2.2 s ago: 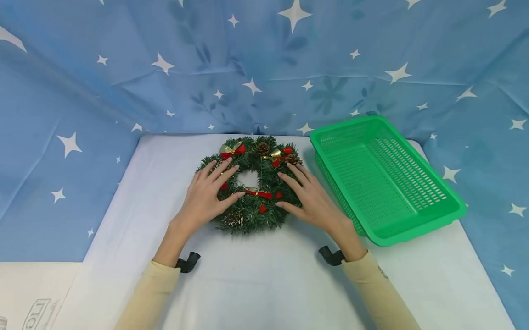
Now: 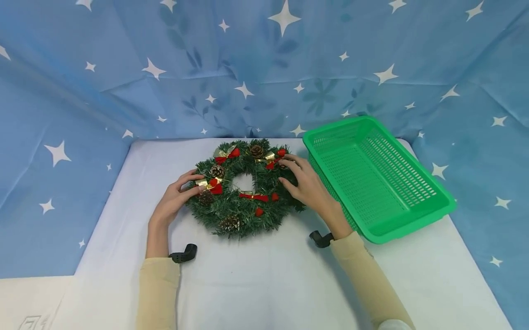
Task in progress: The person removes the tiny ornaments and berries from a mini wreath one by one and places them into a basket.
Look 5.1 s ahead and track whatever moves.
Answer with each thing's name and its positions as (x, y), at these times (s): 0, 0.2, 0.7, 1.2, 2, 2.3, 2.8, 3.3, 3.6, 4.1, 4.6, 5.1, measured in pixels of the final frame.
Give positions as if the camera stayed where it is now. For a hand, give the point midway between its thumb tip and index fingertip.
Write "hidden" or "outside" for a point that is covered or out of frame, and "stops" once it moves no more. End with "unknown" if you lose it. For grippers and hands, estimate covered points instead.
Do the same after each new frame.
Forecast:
small brown pine cone ornament: (286, 165) (286, 165) (284, 165) (284, 164) (285, 165) (285, 164) (285, 163) (288, 164) (289, 162) (290, 159) (293, 156) (295, 155)
right hand: (284, 170) (285, 167) (286, 164) (287, 164) (287, 164) (287, 163) (286, 162) (287, 162) (289, 161) (289, 160) (292, 157) (296, 155)

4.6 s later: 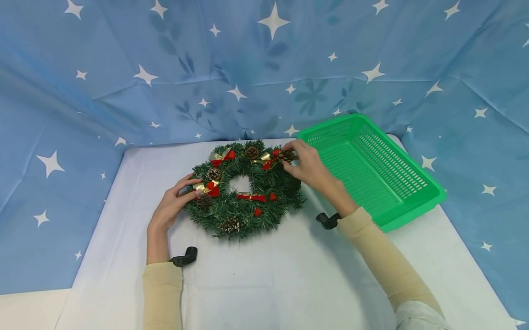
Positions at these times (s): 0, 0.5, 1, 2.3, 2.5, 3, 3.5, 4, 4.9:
small brown pine cone ornament: (288, 155) (291, 154) (292, 151) (308, 142) (311, 141) (316, 138) (321, 137) (323, 140) (317, 149)
right hand: (287, 156) (291, 154) (294, 152) (312, 144) (314, 143) (319, 139) (325, 138) (326, 143) (321, 152)

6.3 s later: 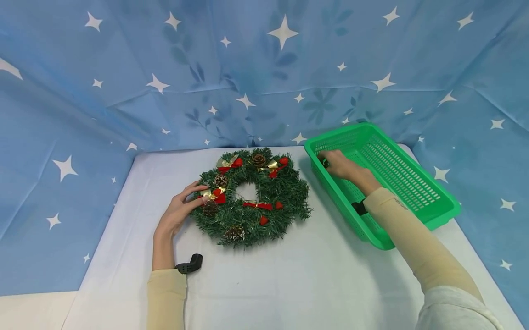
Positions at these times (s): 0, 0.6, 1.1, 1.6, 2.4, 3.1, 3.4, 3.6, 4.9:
right hand: (328, 163) (325, 161) (327, 154) (324, 149) (309, 148) (295, 151) (289, 151) (286, 152) (269, 157)

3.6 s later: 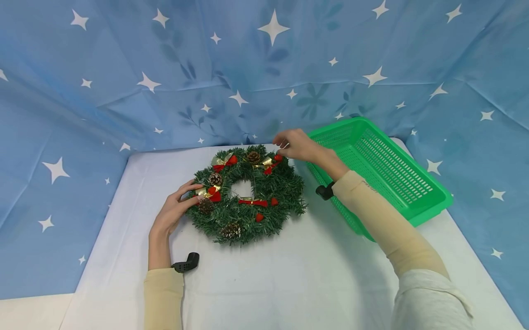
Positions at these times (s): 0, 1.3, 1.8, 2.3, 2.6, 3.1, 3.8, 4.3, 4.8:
small brown pine cone ornament: (253, 158) (253, 157) (254, 155) (254, 154) (255, 153) (258, 150) (264, 147) (269, 145) (278, 142)
right hand: (280, 148) (264, 154) (257, 156) (254, 157) (253, 157) (256, 155) (265, 150) (269, 148) (279, 145)

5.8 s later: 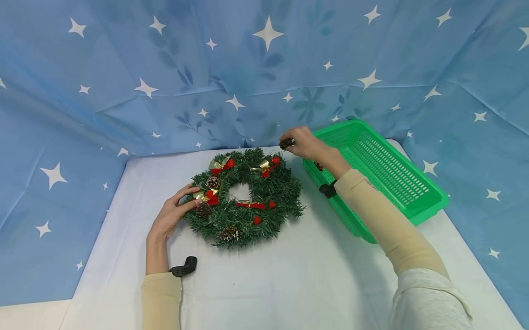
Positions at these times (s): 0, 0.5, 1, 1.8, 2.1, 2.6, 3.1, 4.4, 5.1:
small brown pine cone ornament: (286, 143) (290, 142) (294, 140) (307, 140) (310, 141) (317, 142) (321, 145) (323, 152) (322, 154)
right hand: (287, 146) (292, 145) (296, 142) (309, 141) (313, 143) (320, 144) (322, 146) (326, 155) (325, 156)

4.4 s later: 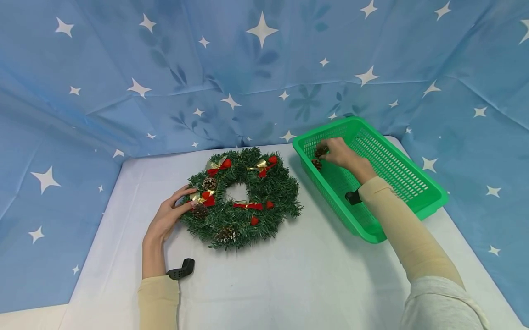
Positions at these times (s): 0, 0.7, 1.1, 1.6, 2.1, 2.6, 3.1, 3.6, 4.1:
right hand: (323, 153) (323, 155) (324, 154) (321, 149) (318, 147) (312, 146) (305, 148) (297, 153) (290, 163)

